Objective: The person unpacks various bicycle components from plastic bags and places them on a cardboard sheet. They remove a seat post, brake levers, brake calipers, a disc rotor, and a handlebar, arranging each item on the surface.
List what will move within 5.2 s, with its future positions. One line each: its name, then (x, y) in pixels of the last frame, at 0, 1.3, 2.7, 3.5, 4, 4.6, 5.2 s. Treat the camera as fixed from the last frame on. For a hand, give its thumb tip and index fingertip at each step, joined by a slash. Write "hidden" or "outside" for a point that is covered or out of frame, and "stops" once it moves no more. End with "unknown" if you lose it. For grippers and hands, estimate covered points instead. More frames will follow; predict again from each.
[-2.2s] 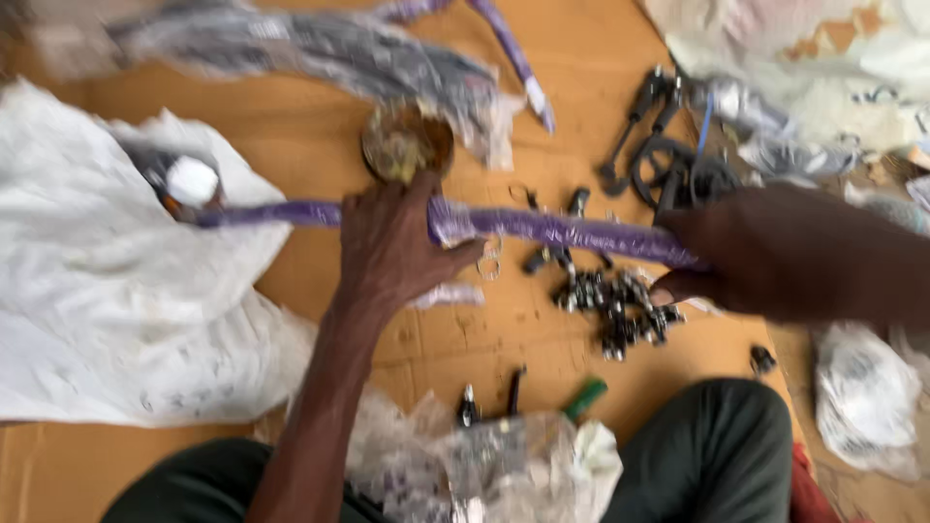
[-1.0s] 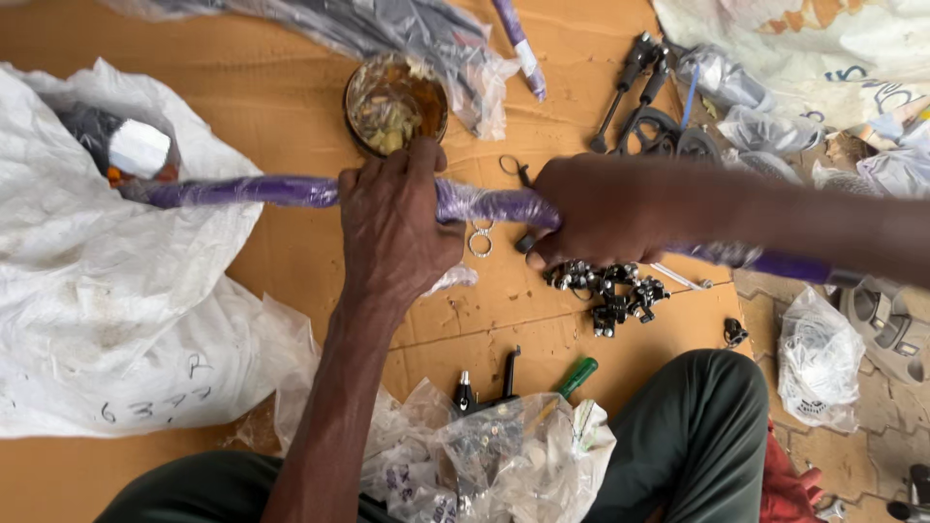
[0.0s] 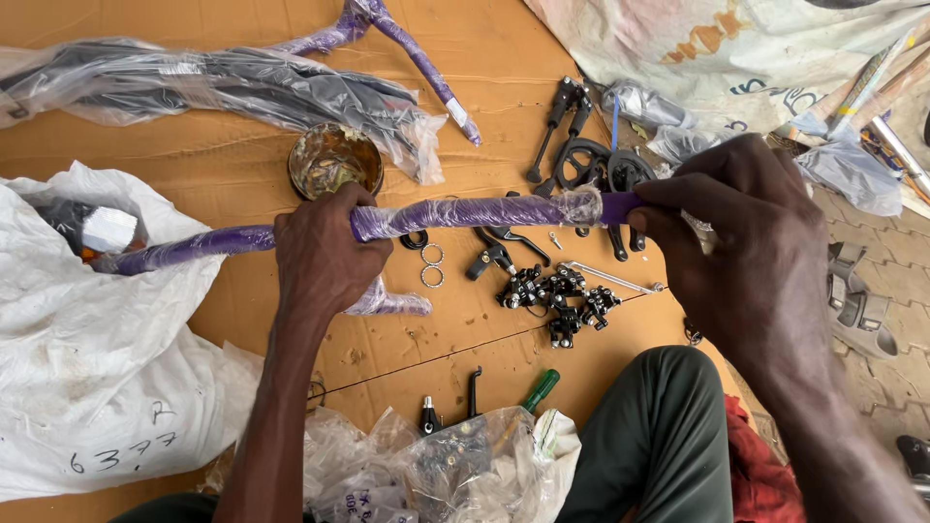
long purple wrapping scrap: (622, 208) (612, 188) (576, 141) (541, 405) (485, 388) stops
short purple wrapping scrap: hidden hidden hidden (576, 218) (583, 225) (565, 281) (589, 273)
left hand: (386, 241)/(369, 206) (381, 247)/(368, 207) (382, 241)/(367, 195) (380, 241)/(369, 204) (384, 244)/(370, 207) (383, 258)/(371, 233) (380, 255)/(369, 222)
right hand: (643, 225)/(654, 198) (628, 157)/(621, 161) (577, 153)/(579, 172) (559, 398)/(534, 397) (601, 249)/(609, 201) (581, 303)/(576, 310) (622, 326)/(610, 329)

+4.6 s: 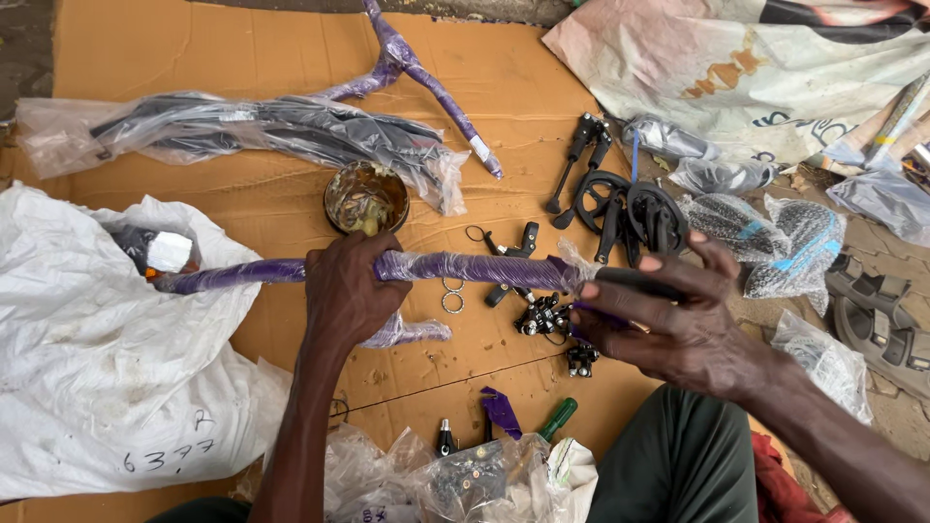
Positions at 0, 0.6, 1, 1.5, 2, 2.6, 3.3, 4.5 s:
purple plastic-wrapped handlebar: (398, 266) (392, 260) (395, 261) (401, 264) (421, 272) (431, 270) (428, 260) (418, 261)
short purple wrapping scrap: (581, 308) (608, 301) (612, 305) hidden hidden hidden hidden (397, 415)
left hand: (406, 284)/(396, 260) (404, 281)/(394, 249) (404, 280)/(394, 251) (417, 284)/(399, 252) (466, 299)/(414, 252) (445, 283)/(415, 245) (425, 276)/(409, 227) (432, 271)/(408, 235)
right hand: (595, 329)/(590, 336) (635, 352)/(622, 355) (623, 382)/(612, 333) (605, 282)/(610, 260) (558, 278)/(518, 220) (495, 319)/(495, 305) (473, 294)/(487, 269) (593, 296)/(542, 236)

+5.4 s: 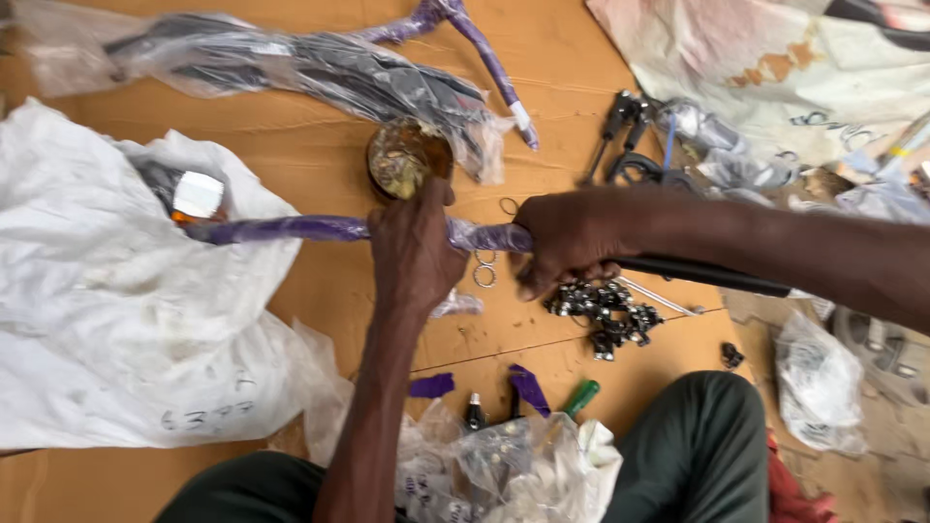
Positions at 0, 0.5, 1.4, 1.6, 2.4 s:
purple plastic-wrapped handlebar: (462, 234) (454, 235) (546, 264) (552, 282) (465, 234)
left hand: (455, 245)/(448, 197) (458, 241)/(444, 194) (570, 277)/(526, 210) (566, 309)/(571, 261) (464, 239)/(471, 218)
right hand: (520, 295)/(517, 267) (493, 264)/(502, 249) (594, 344)/(575, 300) (720, 277)/(775, 242) (696, 285)/(690, 248)

